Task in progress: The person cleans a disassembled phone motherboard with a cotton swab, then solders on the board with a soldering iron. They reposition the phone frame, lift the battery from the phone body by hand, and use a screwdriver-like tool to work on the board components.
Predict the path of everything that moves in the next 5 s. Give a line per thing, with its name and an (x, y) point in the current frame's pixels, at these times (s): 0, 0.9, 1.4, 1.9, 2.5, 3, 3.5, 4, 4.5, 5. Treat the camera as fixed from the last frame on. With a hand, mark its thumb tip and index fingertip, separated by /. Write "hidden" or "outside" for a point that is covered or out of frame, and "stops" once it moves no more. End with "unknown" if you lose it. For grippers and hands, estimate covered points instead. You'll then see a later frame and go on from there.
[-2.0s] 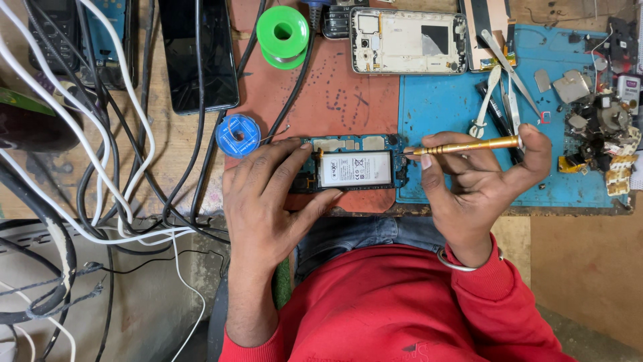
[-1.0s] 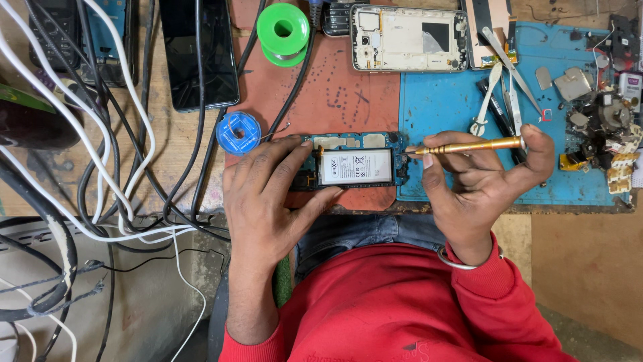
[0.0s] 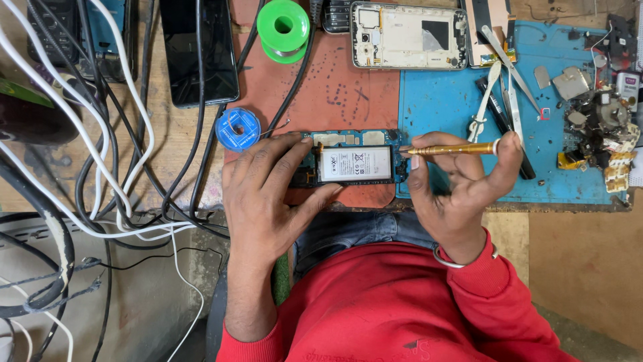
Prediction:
gold precision screwdriver: (452, 150) (401, 157) (389, 166) (387, 163) (475, 141) (462, 145) (443, 150) (439, 135) (434, 138) (431, 138)
left hand: (337, 188)/(307, 142) (336, 187)/(322, 166) (329, 185)/(325, 172) (331, 187)/(323, 172) (339, 187)/(295, 128) (339, 188)/(303, 135) (340, 188)/(304, 138) stops
right hand: (417, 163)/(505, 139) (372, 176)/(459, 136) (362, 184)/(444, 141) (360, 183)/(441, 135) (437, 157)/(546, 143) (426, 157)/(519, 139) (414, 160)/(483, 135) (414, 151)/(475, 107) (409, 155)/(467, 108) (408, 154)/(461, 112)

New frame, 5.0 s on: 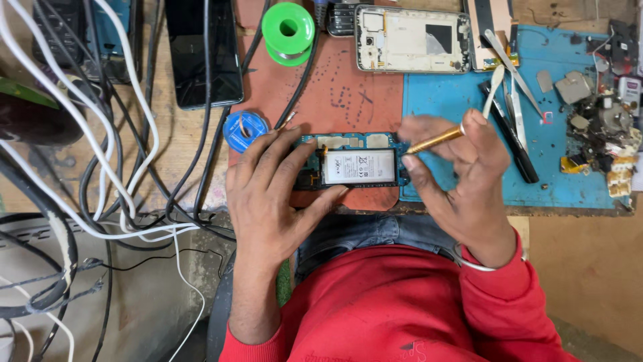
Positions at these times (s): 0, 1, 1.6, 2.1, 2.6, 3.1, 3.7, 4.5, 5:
gold precision screwdriver: (435, 141) (446, 138) (481, 108) (479, 108) (382, 143) (368, 149) (365, 153) (367, 154) (369, 157)
left hand: (340, 188)/(311, 142) (339, 187)/(312, 143) (340, 190)/(308, 143) (346, 201)/(310, 149) (339, 204)/(310, 147) (326, 202)/(309, 146) (327, 202)/(313, 152) stops
right hand: (411, 156)/(465, 115) (417, 157)/(491, 106) (454, 128)/(542, 101) (454, 123)/(546, 97) (363, 156)/(426, 123) (354, 160)/(397, 134) (351, 163)/(395, 140) (353, 164)/(394, 144) (351, 166)/(394, 147)

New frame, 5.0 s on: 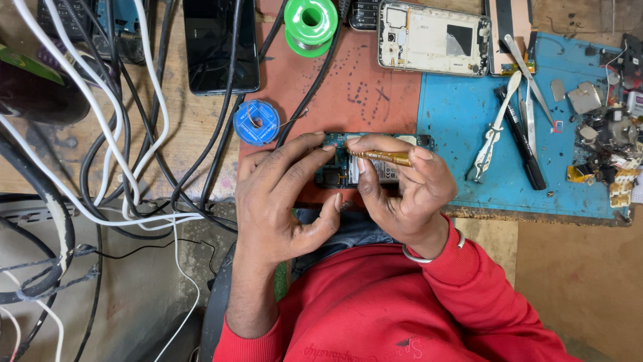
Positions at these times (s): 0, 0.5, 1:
gold precision screwdriver: (383, 156) (373, 147) (350, 136)
left hand: (337, 198)/(328, 151) (338, 196)/(329, 149) (322, 193)/(315, 140)
right hand: (362, 164)/(413, 147) (358, 158)/(403, 127) (345, 151)/(366, 114)

